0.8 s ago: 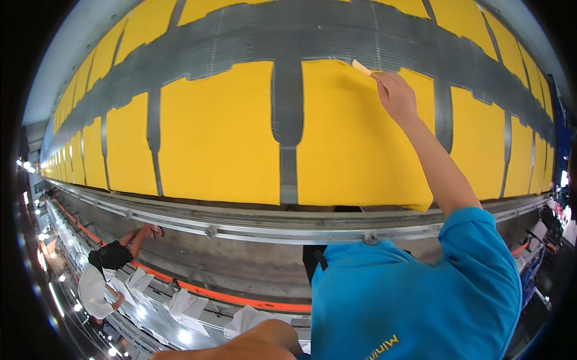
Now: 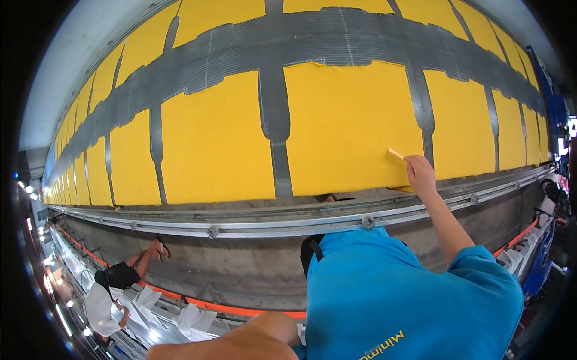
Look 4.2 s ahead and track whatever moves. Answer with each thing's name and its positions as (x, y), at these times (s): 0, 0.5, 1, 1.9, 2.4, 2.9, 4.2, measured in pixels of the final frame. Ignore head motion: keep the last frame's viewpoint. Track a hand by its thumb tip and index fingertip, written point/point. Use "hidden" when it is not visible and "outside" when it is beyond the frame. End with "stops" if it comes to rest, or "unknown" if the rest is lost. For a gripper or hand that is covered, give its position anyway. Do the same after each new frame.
small cream-colored scraper: (397, 154) (329, 154) (241, 157) (216, 81) (182, 139) (134, 177) (95, 158)
left hand: outside/(274, 354) outside (125, 339)/(125, 337) (65, 262)/(65, 261) (53, 235)/(52, 235) unknown
right hand: (410, 164)/(406, 160) (344, 165)/(340, 162) (253, 169)/(250, 165) (221, 90)/(223, 84) (190, 134)/(188, 131) (142, 179)/(139, 176) (98, 161)/(98, 159)

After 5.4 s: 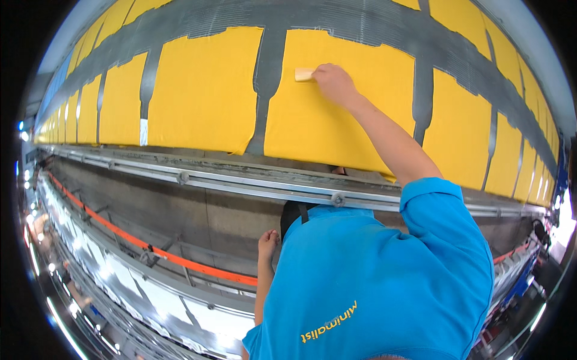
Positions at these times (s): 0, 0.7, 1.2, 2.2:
small cream-colored scraper: (305, 75) (305, 141) (214, 109) (253, 66)
left hand: (272, 231)/(275, 230) (221, 243)/(225, 244) (202, 235)/(205, 235) (83, 202)/(87, 199)
right hand: (324, 73)/(318, 71) (324, 146)/(323, 142) (225, 120)/(222, 116) (255, 84)/(255, 79)

